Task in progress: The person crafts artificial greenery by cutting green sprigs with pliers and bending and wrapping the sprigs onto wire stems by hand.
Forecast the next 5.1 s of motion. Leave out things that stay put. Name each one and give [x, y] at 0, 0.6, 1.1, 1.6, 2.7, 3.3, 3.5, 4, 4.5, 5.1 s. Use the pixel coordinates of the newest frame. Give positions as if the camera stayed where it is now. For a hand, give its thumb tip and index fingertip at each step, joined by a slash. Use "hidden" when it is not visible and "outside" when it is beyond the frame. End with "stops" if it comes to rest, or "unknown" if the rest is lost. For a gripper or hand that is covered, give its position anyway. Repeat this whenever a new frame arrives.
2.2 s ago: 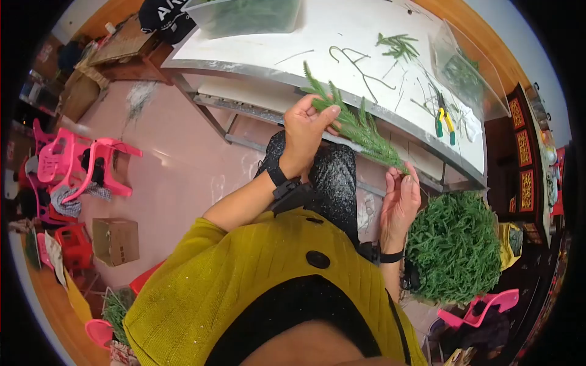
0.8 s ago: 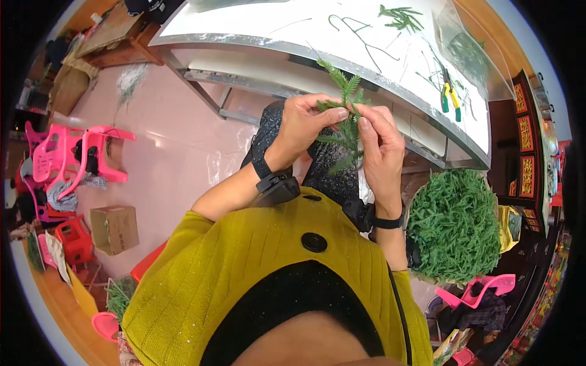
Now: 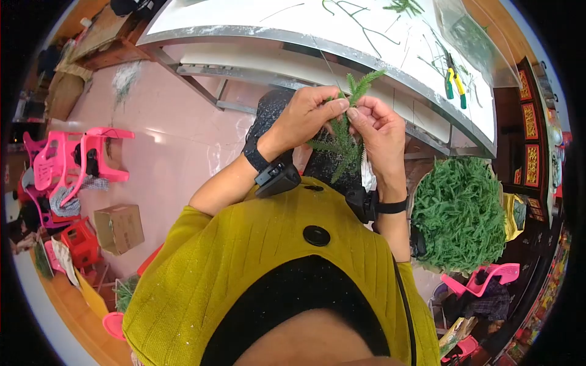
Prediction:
green sprig bunch on wire stem: [343, 128] [341, 132] [342, 140] [341, 145] [337, 152] [341, 134] [342, 134] [343, 138] [344, 148] [338, 151]
left hand: [345, 103]/[338, 116] [348, 103]/[341, 115] [345, 121]/[340, 129] [350, 120]/[343, 136] [348, 130]/[345, 135] [340, 125]/[335, 121] [339, 126]/[334, 122] [341, 122]/[341, 118] [344, 133]/[341, 132] [342, 125]/[335, 139]
right hand: [350, 111]/[351, 103] [352, 120]/[352, 101] [353, 122]/[351, 115] [348, 132]/[350, 121] [357, 136]/[351, 127] [347, 131]/[351, 123] [348, 135]/[346, 127] [357, 126]/[347, 120] [358, 124]/[356, 123] [353, 130]/[355, 123]

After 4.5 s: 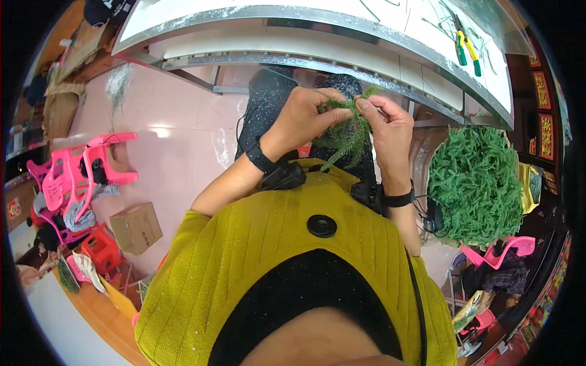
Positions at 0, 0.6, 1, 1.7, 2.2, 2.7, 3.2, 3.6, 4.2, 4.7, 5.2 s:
green sprig bunch on wire stem: [347, 130] [339, 136] [342, 133] [356, 122] [373, 119] [380, 104] [373, 101] [389, 79] [392, 1] stops
yellow and green handled pliers: [465, 45] [465, 45] [465, 45] [465, 45] [465, 45] [465, 45] [465, 45] [465, 45] [465, 34] [448, 23] [420, 14]
left hand: [345, 114]/[342, 112] [342, 105]/[335, 121] [345, 99]/[345, 116] [360, 104]/[353, 107] [373, 91]/[377, 103] [382, 92]/[378, 100] [377, 72]/[390, 77] [399, 56]/[410, 66] outside stops
right hand: [360, 102]/[358, 100] [354, 111]/[357, 102] [357, 119]/[359, 105] [373, 115]/[377, 105] [388, 110]/[393, 98] [396, 102]/[405, 92] [383, 86]/[387, 85] [405, 77]/[408, 66] [456, 36]/[469, 34] [448, 40]/[453, 14] [432, 37]/[425, 2]

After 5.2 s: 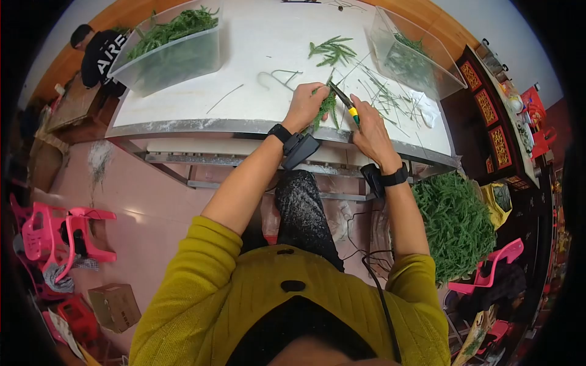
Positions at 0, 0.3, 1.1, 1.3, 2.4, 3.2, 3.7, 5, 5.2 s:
green sprig bunch on wire stem: [328, 106] [330, 110] [328, 112] [328, 111] [328, 109] [163, 16] hidden hidden hidden
yellow and green handled pliers: [351, 109] [344, 100] [344, 99] [346, 99] [371, 103] [375, 101] stops
left hand: [329, 90]/[332, 99] [331, 93]/[334, 102] [330, 92]/[335, 101] [330, 92]/[335, 100] [333, 90]/[339, 95] [171, 10]/[156, 6] [169, 21]/[161, 15] [234, 98]/[231, 85] [234, 99]/[230, 85]
right hand: [361, 126]/[354, 97] [353, 114]/[346, 90] [353, 111]/[350, 83] [353, 110]/[349, 85] [369, 106]/[381, 97] [375, 106]/[384, 102] [375, 104]/[384, 102] [378, 105]/[384, 100] [376, 97]/[379, 88]

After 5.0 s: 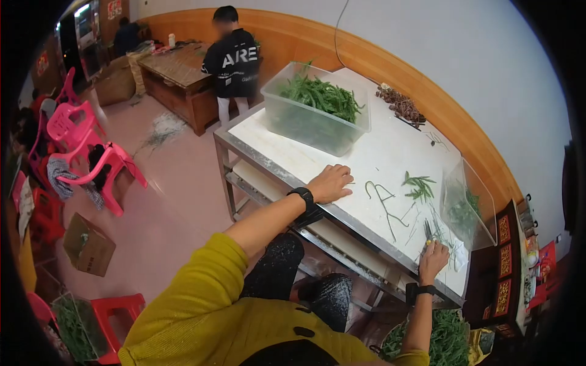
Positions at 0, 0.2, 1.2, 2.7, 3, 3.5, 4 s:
right hand: [433, 244]/[437, 242] [436, 240]/[441, 234] [425, 219]/[408, 165] [426, 241]/[423, 226] [412, 239]/[416, 228] [408, 240]/[414, 230] [402, 235]/[411, 222]

